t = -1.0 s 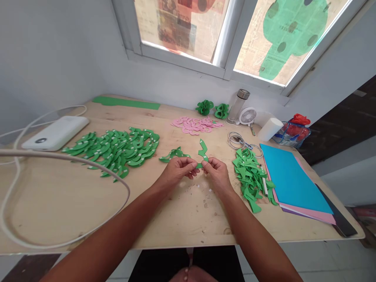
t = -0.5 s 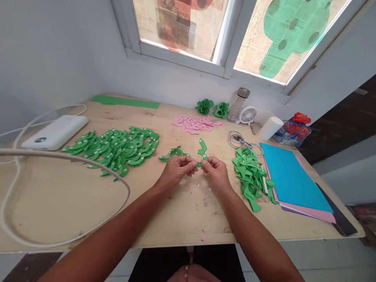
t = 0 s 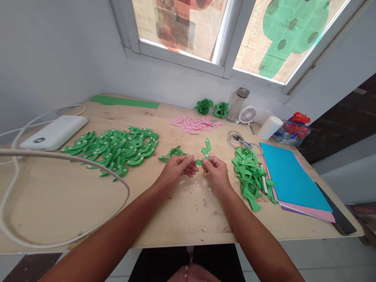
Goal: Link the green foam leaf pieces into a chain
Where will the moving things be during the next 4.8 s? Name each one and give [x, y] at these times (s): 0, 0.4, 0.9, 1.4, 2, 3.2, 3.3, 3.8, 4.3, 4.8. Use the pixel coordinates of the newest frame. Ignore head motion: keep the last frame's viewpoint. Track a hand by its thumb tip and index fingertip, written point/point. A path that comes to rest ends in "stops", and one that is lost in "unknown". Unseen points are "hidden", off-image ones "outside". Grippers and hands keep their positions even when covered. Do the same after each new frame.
green foam leaf piece: [205, 154] [205, 155] [204, 154] [204, 154] [194, 158] [194, 157] [194, 158] stops
left hand: [197, 158]/[197, 166] [198, 162]/[198, 166] [197, 164]/[197, 167] [197, 165]/[197, 160] [194, 159]/[194, 158] [196, 162]/[194, 160] [196, 163]/[194, 161] [196, 165]/[196, 165] stops
right hand: [203, 160]/[203, 166] [203, 161]/[203, 166] [202, 161]/[203, 168] [202, 161]/[203, 168] [194, 168]/[197, 174] [198, 167]/[197, 170] stops

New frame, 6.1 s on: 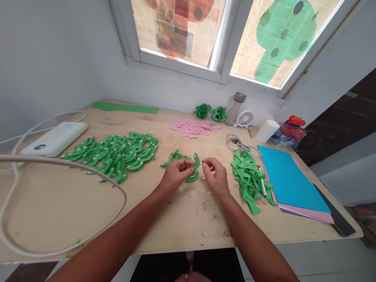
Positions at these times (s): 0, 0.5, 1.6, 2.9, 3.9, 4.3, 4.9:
green foam leaf piece: [195, 168] [194, 175] hidden [194, 178] [196, 175] [193, 178] [192, 178]
green foam leaf piece with white dots: [172, 157] [172, 157] [172, 157] [172, 157] [172, 157] [179, 158] [183, 157]
left hand: [198, 169]/[196, 166] [196, 166]/[195, 167] [195, 170]/[196, 173] [198, 169]/[197, 173] [174, 159]/[172, 155] [168, 158]/[169, 158] [166, 152]/[167, 148]
right hand: [204, 166]/[202, 164] [198, 169]/[197, 173] [200, 171]/[199, 175] [212, 165]/[209, 164] [199, 167]/[199, 171] [196, 170]/[196, 173] [194, 171]/[195, 175]

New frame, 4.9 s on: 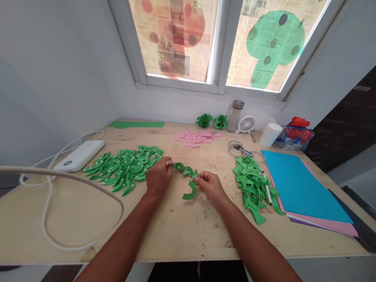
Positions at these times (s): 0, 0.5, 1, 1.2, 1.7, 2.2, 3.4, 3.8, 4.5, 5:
green foam leaf piece: [192, 186] [194, 184] [191, 186] [195, 182] [201, 179] [200, 180] [201, 176] stops
green foam leaf piece with white dots: [179, 166] [187, 163] [185, 163] [190, 164] [201, 173] [199, 172] [187, 157] [192, 169] [185, 172] [187, 168]
left hand: [168, 162]/[169, 158] [177, 166]/[180, 159] [181, 164]/[183, 159] [185, 166]/[187, 158] [198, 183]/[204, 171] [198, 177]/[198, 172] [188, 169]/[191, 162] [194, 176]/[199, 167] [194, 173]/[195, 180] [193, 171]/[191, 171]
right hand: [194, 179]/[195, 183] [196, 178]/[197, 181] [194, 178]/[194, 180] [198, 173]/[198, 176] [203, 171]/[204, 173] [202, 172]/[202, 175] [205, 167]/[204, 173] [205, 168]/[202, 170] stops

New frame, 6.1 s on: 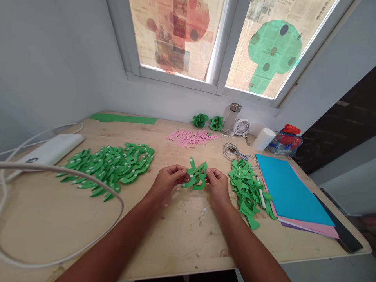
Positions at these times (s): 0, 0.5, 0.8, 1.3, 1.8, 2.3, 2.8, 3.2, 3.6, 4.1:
green foam leaf piece with white dots: [192, 173] [196, 179] stops
left hand: [190, 171]/[189, 176] [197, 180]/[196, 184] stops

